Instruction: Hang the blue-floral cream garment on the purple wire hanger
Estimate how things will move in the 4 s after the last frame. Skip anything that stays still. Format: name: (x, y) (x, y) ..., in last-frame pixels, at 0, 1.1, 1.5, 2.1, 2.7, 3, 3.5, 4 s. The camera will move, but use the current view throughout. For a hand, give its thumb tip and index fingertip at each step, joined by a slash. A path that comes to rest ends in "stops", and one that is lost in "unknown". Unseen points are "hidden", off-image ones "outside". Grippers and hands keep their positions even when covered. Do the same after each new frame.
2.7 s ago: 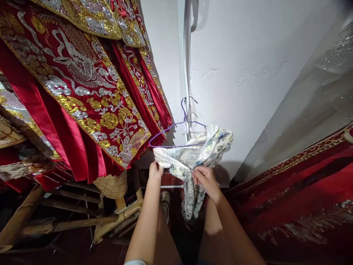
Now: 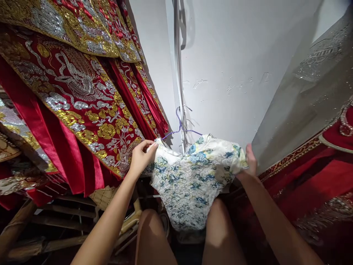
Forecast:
blue-floral cream garment: (192, 178) (143, 202) (174, 163) (180, 174) (180, 166) (185, 170) (187, 173) (182, 164)
purple wire hanger: (183, 135) (167, 153) (188, 128) (181, 137) stops
right hand: (242, 143)/(224, 146) (197, 173)/(200, 150) (213, 153)/(218, 143) (192, 194)/(192, 201) (184, 200)/(189, 210) (191, 145)/(192, 150) (188, 147)/(189, 151) (189, 177)/(192, 183)

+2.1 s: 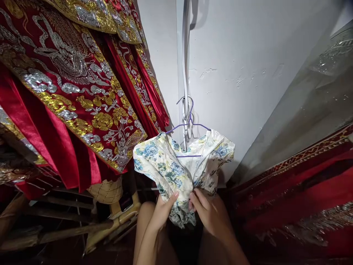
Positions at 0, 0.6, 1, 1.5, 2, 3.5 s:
blue-floral cream garment: (182, 171) (182, 163) (188, 167) (191, 172) (184, 161) (186, 181)
left hand: (179, 192)/(175, 182) (186, 198)/(186, 196) (192, 198)/(192, 204) (191, 143)/(194, 140) (136, 150)/(137, 157) (144, 175)/(149, 176)
right hand: (195, 192)/(194, 199) (186, 199)/(191, 209) (196, 142)/(197, 147) (193, 143)/(195, 148) (191, 175)/(195, 181) (202, 139)/(203, 143)

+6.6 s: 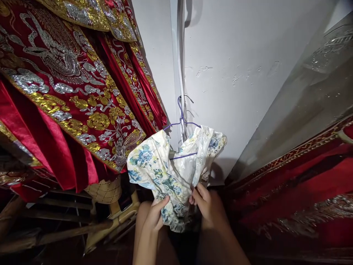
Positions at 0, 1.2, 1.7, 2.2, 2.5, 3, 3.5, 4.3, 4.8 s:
blue-floral cream garment: (174, 173) (179, 163) (182, 169) (188, 159) (193, 163) (192, 197) (181, 186) (191, 172) (198, 166)
purple wire hanger: (183, 132) (183, 132) (183, 132) (183, 132) (183, 132) (183, 132) (183, 132) (186, 133) (186, 126)
left hand: (170, 194)/(173, 184) (187, 195)/(189, 199) (179, 137)/(182, 137) unknown
right hand: (189, 189)/(189, 195) (186, 129)/(185, 135) (183, 142)/(183, 148) (190, 176)/(190, 185) (199, 180)/(197, 185) (187, 178)/(186, 183) (194, 146)/(189, 140) (220, 148)/(221, 129) unknown

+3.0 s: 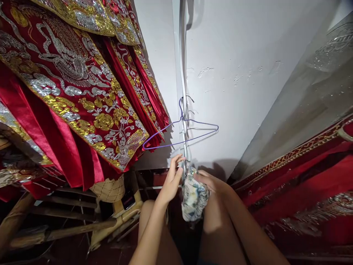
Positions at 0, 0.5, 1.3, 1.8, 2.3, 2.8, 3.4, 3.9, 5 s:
blue-floral cream garment: (194, 195) (184, 185) (193, 170) (200, 165) (185, 171) (174, 182) (150, 206) (180, 158) (183, 167)
purple wire hanger: (182, 131) (182, 131) (189, 133) (189, 126) (185, 129) (144, 141) (176, 166) (197, 123) (190, 132)
left hand: (183, 168)/(187, 159) (163, 185)/(159, 192) (163, 141)/(167, 138) (165, 140)/(166, 140) (134, 142)/(146, 141) (161, 146)/(157, 148) unknown
right hand: (190, 176)/(188, 181) (196, 145)/(191, 139) (222, 148)/(223, 128) unknown

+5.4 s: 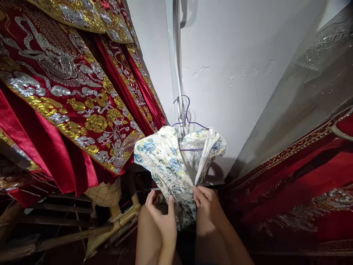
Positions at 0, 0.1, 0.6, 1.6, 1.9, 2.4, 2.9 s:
blue-floral cream garment: (180, 168) (180, 163) (192, 165) (180, 152) (189, 161) (192, 180) (202, 206)
left hand: (172, 195)/(160, 189) (180, 197)/(173, 189) (196, 198)/(195, 207) (137, 127)/(140, 131) (152, 155)/(152, 160) (223, 192)/(228, 200) (188, 178)/(197, 185)
right hand: (193, 187)/(195, 203) (190, 189)/(192, 204) (186, 151)/(189, 159) (183, 159)/(186, 171) (192, 174)/(192, 188) unknown

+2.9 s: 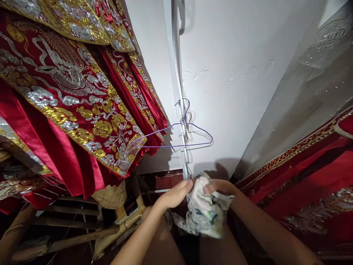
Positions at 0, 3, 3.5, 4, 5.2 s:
blue-floral cream garment: (205, 208) (167, 203) (180, 163) (176, 176) (190, 163)
right hand: (197, 186)/(199, 193) (199, 186)/(182, 167) (225, 204)/(206, 187) (194, 191)/(197, 192) (187, 143)/(187, 148)

